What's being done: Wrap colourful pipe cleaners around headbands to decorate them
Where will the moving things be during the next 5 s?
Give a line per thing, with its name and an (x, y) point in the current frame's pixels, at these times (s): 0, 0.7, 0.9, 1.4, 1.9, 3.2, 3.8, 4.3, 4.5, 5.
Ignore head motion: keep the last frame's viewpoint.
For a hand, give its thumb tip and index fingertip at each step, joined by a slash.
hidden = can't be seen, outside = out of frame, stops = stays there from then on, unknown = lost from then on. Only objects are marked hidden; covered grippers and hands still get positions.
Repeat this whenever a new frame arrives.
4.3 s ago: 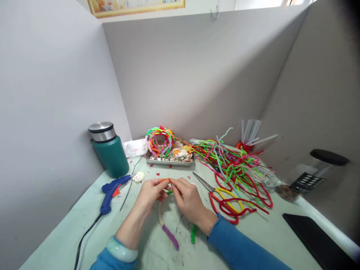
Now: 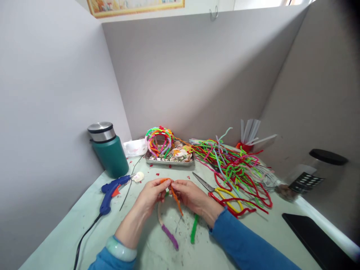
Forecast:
orange pipe cleaner: (173, 191) (177, 196) (178, 196) (179, 197) (176, 180) (172, 179) stops
right hand: (172, 186)/(170, 189) (172, 192)/(174, 192) (172, 190)/(172, 191) (172, 192)/(172, 191) (172, 186)/(173, 182) (173, 184)/(171, 183) (174, 185)/(176, 186) (173, 185)/(174, 185) (173, 186)/(174, 186) (172, 185)/(177, 187)

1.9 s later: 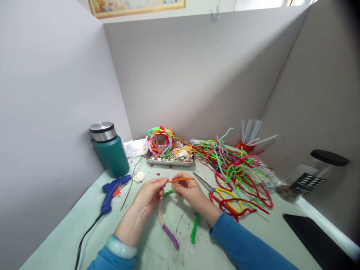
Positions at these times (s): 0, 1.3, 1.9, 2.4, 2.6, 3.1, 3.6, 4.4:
left hand: (170, 179)/(168, 181) (173, 184)/(174, 186) (174, 186)/(175, 187) (173, 185)/(174, 188) (173, 186)/(174, 190) (175, 185)/(175, 187) (174, 186)/(173, 189) (175, 185)/(173, 188)

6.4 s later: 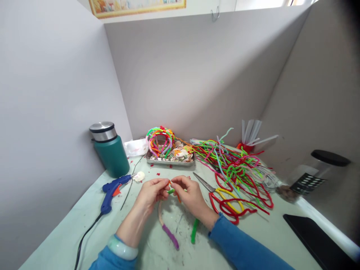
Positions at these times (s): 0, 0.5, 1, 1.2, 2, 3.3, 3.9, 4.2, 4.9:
orange pipe cleaner: (170, 181) (171, 182) (171, 181) (171, 182) (172, 184) (176, 185) (179, 180) (176, 179) (174, 181)
left hand: (170, 180)/(169, 183) (173, 183)/(172, 185) (172, 181)/(171, 180) (173, 181)/(170, 182) (174, 185)/(173, 184) (171, 180)/(169, 182) (173, 183)/(171, 185) (174, 187)/(173, 189) (174, 187)/(174, 187)

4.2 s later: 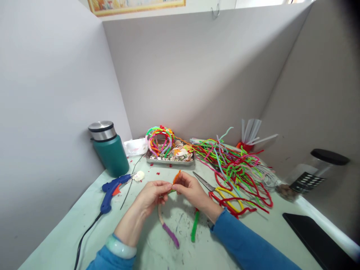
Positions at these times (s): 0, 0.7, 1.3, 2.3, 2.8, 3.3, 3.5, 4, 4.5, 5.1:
orange pipe cleaner: (176, 178) (174, 180) (172, 185) (170, 177) stops
blue hot glue gun: (111, 189) (111, 189) (111, 189) (111, 189) (107, 189) (79, 190) (93, 193) (109, 201) (110, 202) (114, 204)
left hand: (174, 186)/(173, 188) (174, 186)/(174, 187) (176, 188)/(173, 188) (168, 180)/(162, 173) (105, 200)/(102, 193) (68, 193)/(68, 212) (85, 190)/(75, 213) (99, 207)/(103, 206) (98, 212)/(103, 209) (105, 207)/(106, 209)
right hand: (172, 186)/(175, 185) (178, 183)/(171, 179) (177, 183)/(175, 184) (178, 182)/(177, 184) stops

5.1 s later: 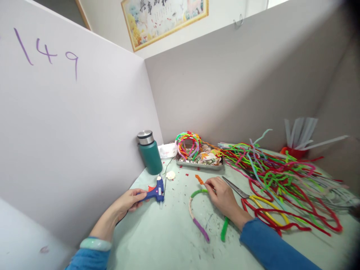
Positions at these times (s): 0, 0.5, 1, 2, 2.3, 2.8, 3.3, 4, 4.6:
orange pipe cleaner: (200, 179) (200, 180) (200, 179) (192, 189) (192, 188) (191, 188) (191, 186) (190, 185) (196, 184)
blue hot glue gun: (155, 193) (154, 181) stops
left hand: (149, 194)/(149, 196) (147, 193)/(154, 185) (168, 193)/(169, 185) (202, 192)/(200, 196) (202, 191)/(200, 195) (202, 191)/(200, 195) (201, 188)/(199, 191) (199, 185)/(198, 188) (196, 181)/(197, 186)
right hand: (208, 185)/(206, 187) (208, 185)/(207, 188) (208, 185)/(206, 188) (204, 189)/(200, 191) (203, 188)/(201, 189) (202, 189)/(200, 190) (202, 188)/(200, 187) (201, 188)/(198, 190) (201, 187)/(196, 185)

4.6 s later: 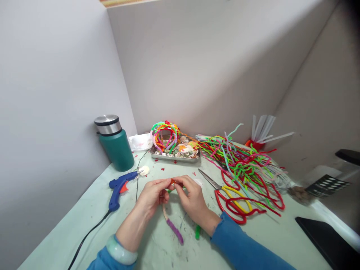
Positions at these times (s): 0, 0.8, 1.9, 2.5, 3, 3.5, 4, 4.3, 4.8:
orange pipe cleaner: (172, 181) (172, 181) (176, 187) (173, 185) (173, 185) (173, 185) (172, 185) (167, 189) (164, 188)
left hand: (172, 179)/(173, 184) (174, 178)/(174, 184) (174, 180)/(174, 183) (174, 180)/(175, 183) (174, 181)/(175, 184) (173, 180)/(173, 182) (175, 184)/(172, 189) (175, 192)/(173, 198) (174, 191)/(170, 198)
right hand: (178, 185)/(172, 183) (177, 185)/(172, 185) (177, 181)/(175, 183) (175, 185)/(174, 189) (175, 187)/(174, 189) (171, 187)/(174, 187) (176, 184)/(175, 186) (175, 189)/(174, 190) (178, 189)/(171, 188)

